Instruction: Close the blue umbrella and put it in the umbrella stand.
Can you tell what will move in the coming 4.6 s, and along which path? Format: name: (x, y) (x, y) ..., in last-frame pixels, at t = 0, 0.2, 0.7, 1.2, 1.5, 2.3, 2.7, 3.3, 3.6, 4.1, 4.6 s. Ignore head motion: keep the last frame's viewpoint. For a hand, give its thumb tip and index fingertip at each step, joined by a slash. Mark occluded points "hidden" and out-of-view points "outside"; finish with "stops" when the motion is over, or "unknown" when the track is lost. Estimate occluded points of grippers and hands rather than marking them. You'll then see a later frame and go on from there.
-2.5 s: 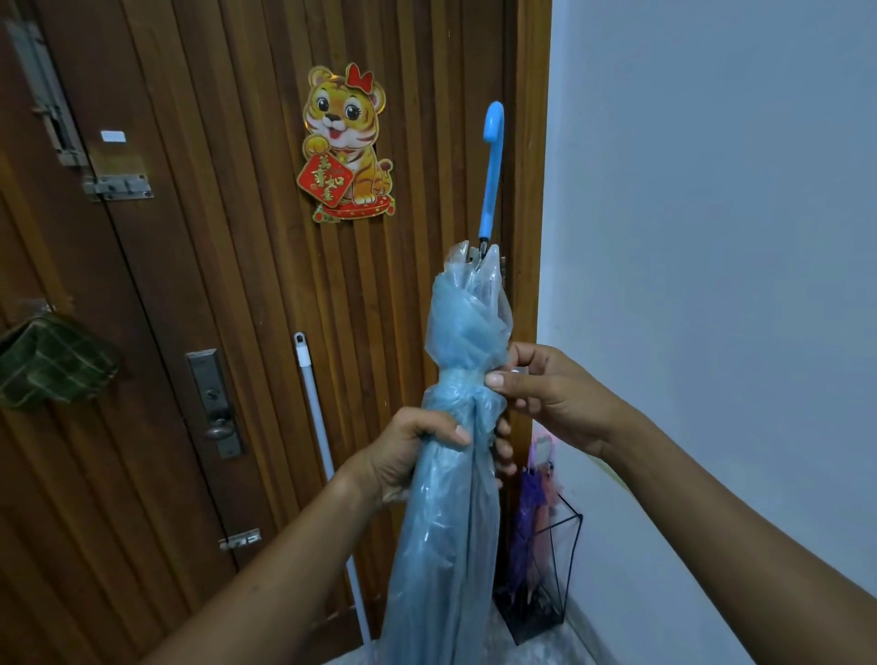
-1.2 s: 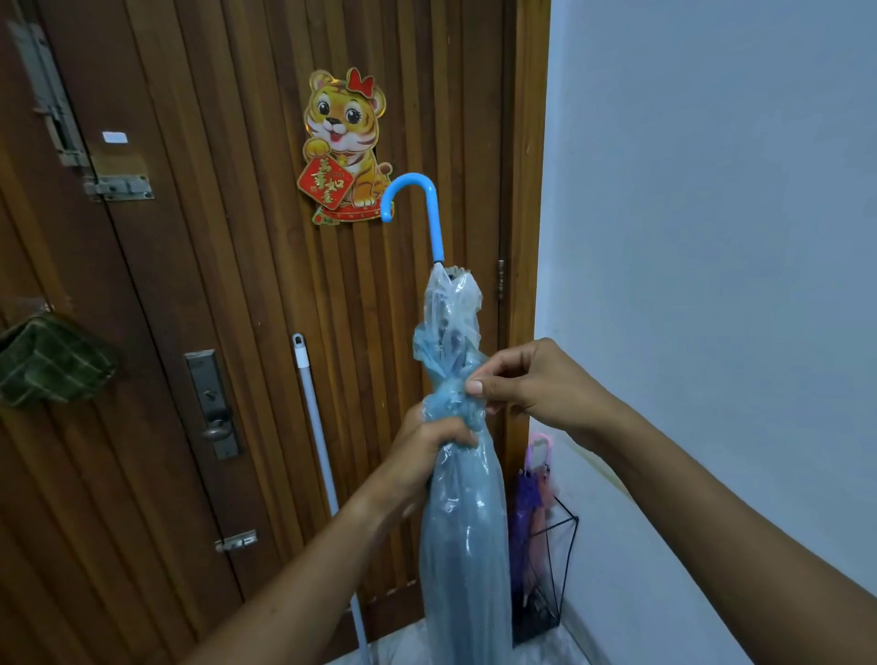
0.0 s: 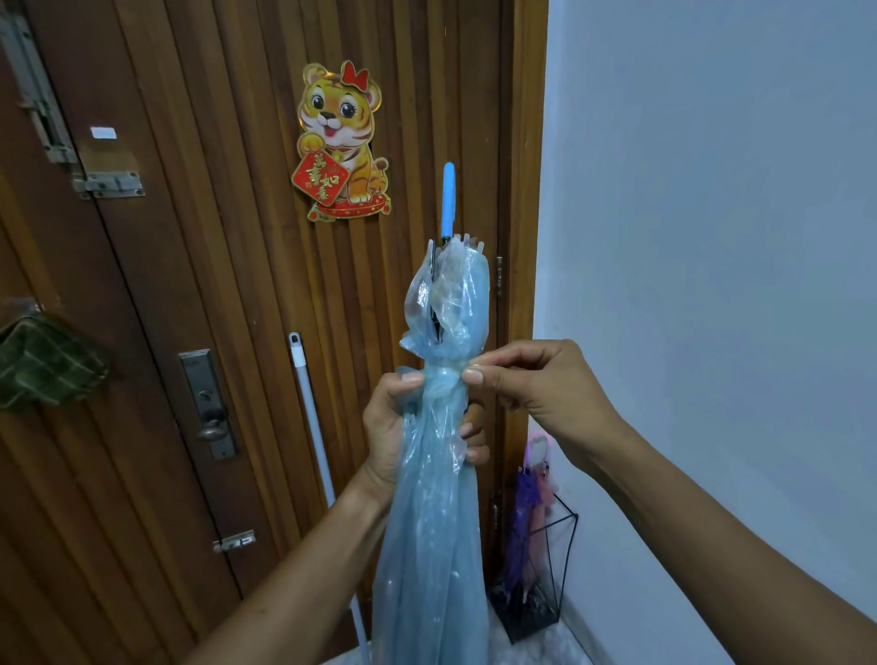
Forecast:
translucent blue umbrella: (437, 459) (442, 454) (449, 451) (450, 452) (464, 442) (446, 434) (416, 442) (393, 445) (447, 432) (525, 396) (529, 471)
left hand: (442, 379)/(488, 383) (456, 361)/(488, 378) (443, 376)/(460, 362) (451, 373)/(463, 372) (453, 367)/(466, 356) (439, 366)/(461, 364) (408, 380)/(429, 372) (380, 388)/(389, 368) (445, 383)/(451, 368) (521, 367)/(523, 361) (526, 446)/(531, 444)
right hand: (470, 374)/(471, 368) (476, 372)/(469, 370) (472, 382)/(469, 383) (476, 382)/(474, 381) (478, 374)/(478, 373) (464, 378)/(468, 380) (424, 391)/(445, 383) (393, 396)/(393, 368) (445, 393)/(452, 362) (528, 368)/(532, 355) (529, 451)/(533, 441)

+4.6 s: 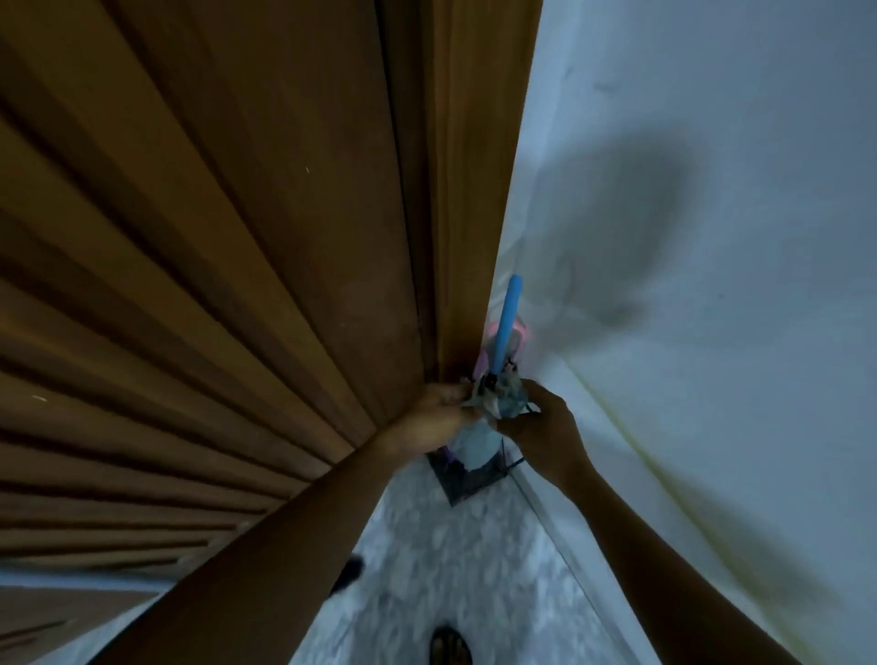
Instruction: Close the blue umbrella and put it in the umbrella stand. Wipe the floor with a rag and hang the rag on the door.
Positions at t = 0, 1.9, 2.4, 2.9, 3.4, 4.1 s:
translucent blue umbrella: (484, 428) hidden hidden hidden outside outside

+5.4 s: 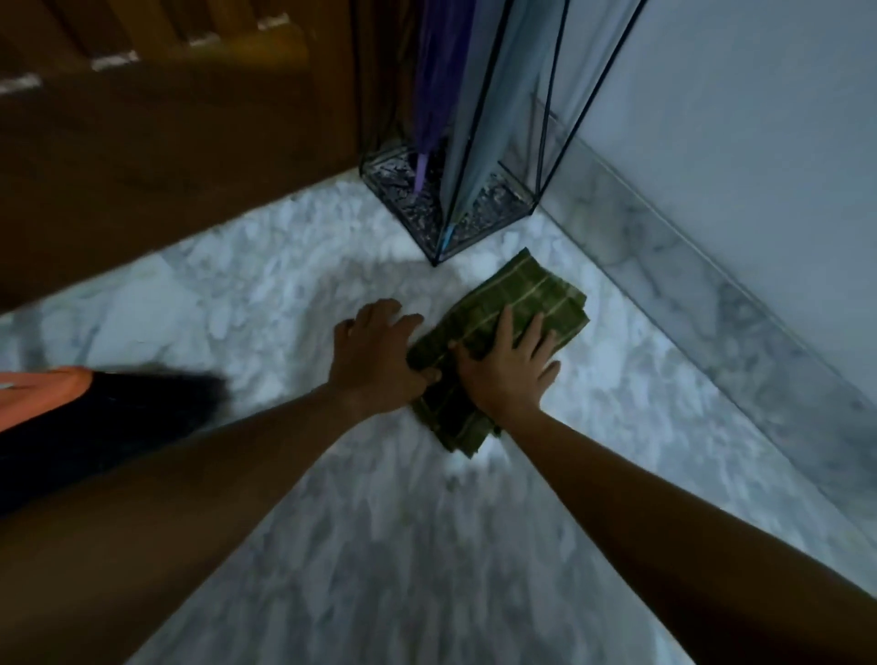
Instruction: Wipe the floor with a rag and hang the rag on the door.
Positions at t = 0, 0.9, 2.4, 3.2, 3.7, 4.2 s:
green plaid rag: (493, 336) (517, 299) (283, 271) (367, 305) (466, 357) (459, 382)
left hand: (442, 370)/(422, 315) (403, 372)/(387, 304) (232, 366)/(179, 283) (279, 355)/(225, 284) (352, 427)/(314, 304) (386, 449)/(374, 325)
right hand: (454, 345)/(510, 309) (478, 295)/(500, 262) (250, 305)/(235, 264) (331, 323)/(332, 282) (427, 374)/(430, 327) (429, 402)/(421, 354)

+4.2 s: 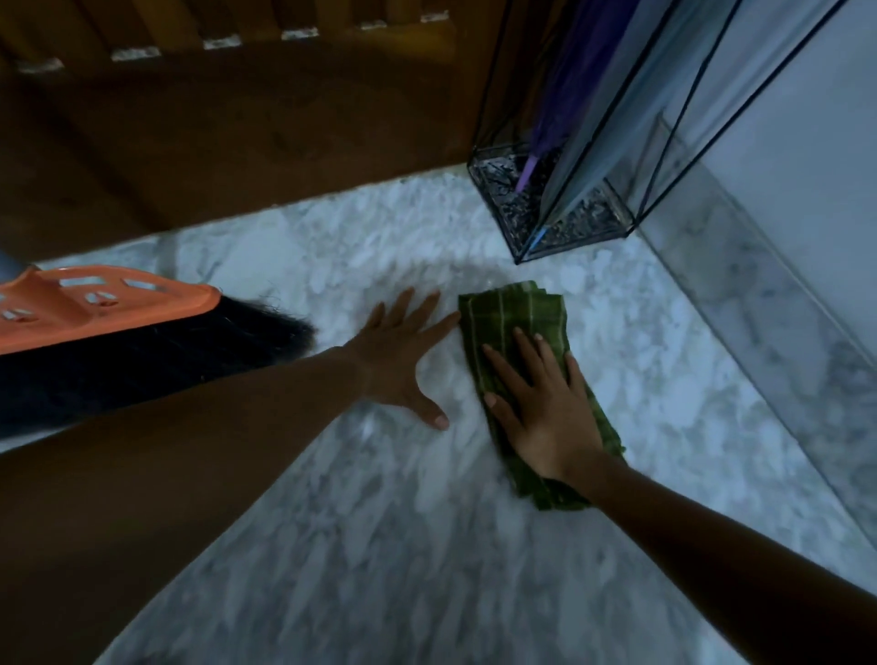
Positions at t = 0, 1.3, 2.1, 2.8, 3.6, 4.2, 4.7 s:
green plaid rag: (528, 381) (626, 310) (604, 416) (541, 350) (443, 218) (498, 342) (670, 376)
left hand: (444, 427)/(454, 309) (466, 436)/(467, 310) (462, 456)/(502, 364) (426, 438)/(464, 343) (375, 380)/(404, 266) (406, 403)/(434, 294) (429, 421)/(478, 314)
right hand: (493, 393)/(493, 347) (587, 293)/(601, 266) (554, 412)/(569, 361) (494, 352)/(499, 310) (408, 219)/(410, 190) (457, 349)/(464, 306) (627, 354)/(655, 325)

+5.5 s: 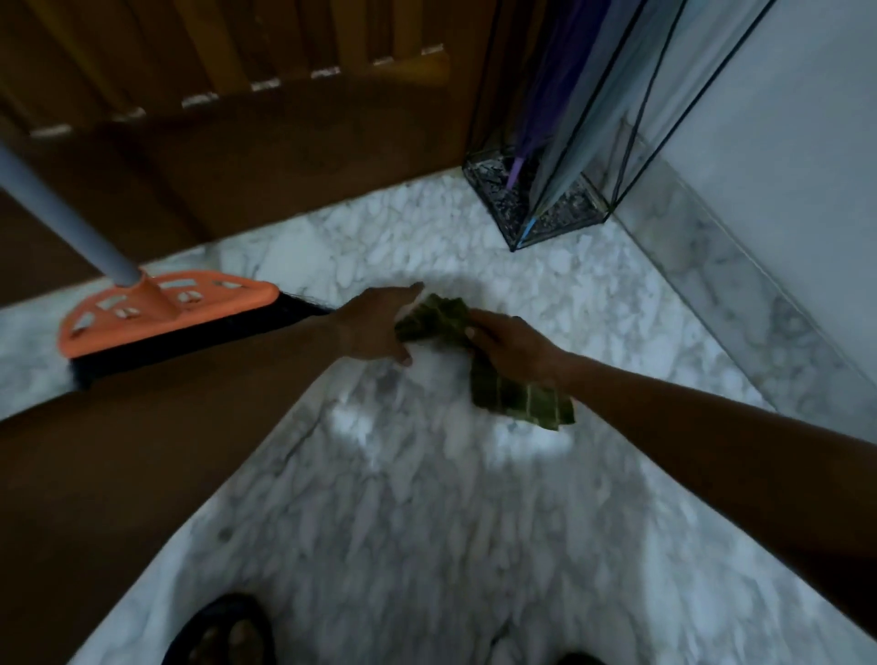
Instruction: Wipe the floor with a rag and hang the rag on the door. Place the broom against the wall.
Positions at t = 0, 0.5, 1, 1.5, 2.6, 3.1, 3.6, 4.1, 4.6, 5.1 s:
green plaid rag: (491, 373) outside hidden hidden hidden hidden hidden hidden hidden hidden

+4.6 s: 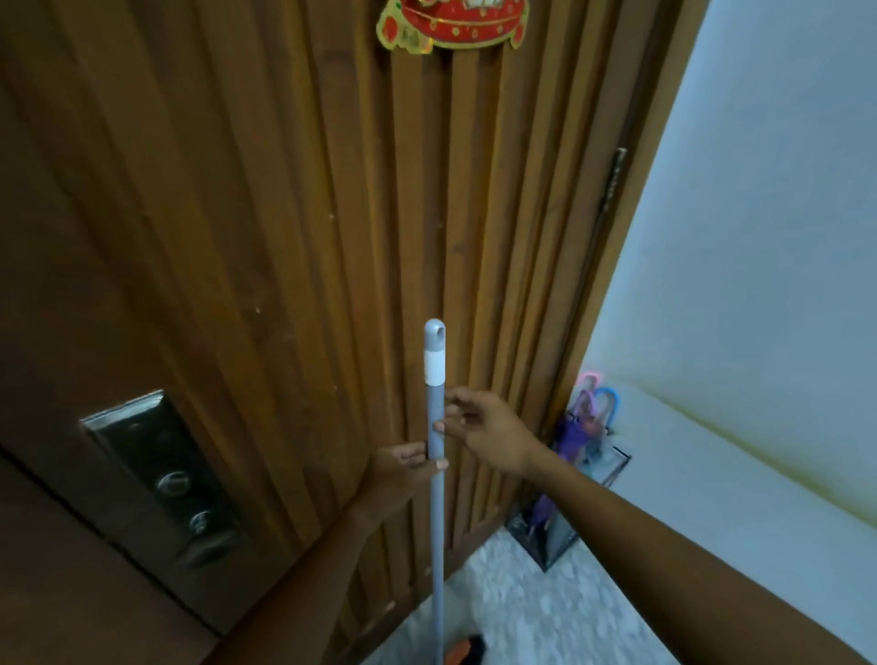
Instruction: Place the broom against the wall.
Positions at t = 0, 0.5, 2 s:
gray-handled broom with orange head: (437, 528) (651, 543) outside
left hand: (443, 465)/(442, 455) (666, 490)/(674, 482) outside
right hand: (435, 424)/(430, 406) (718, 456)/(714, 444) outside

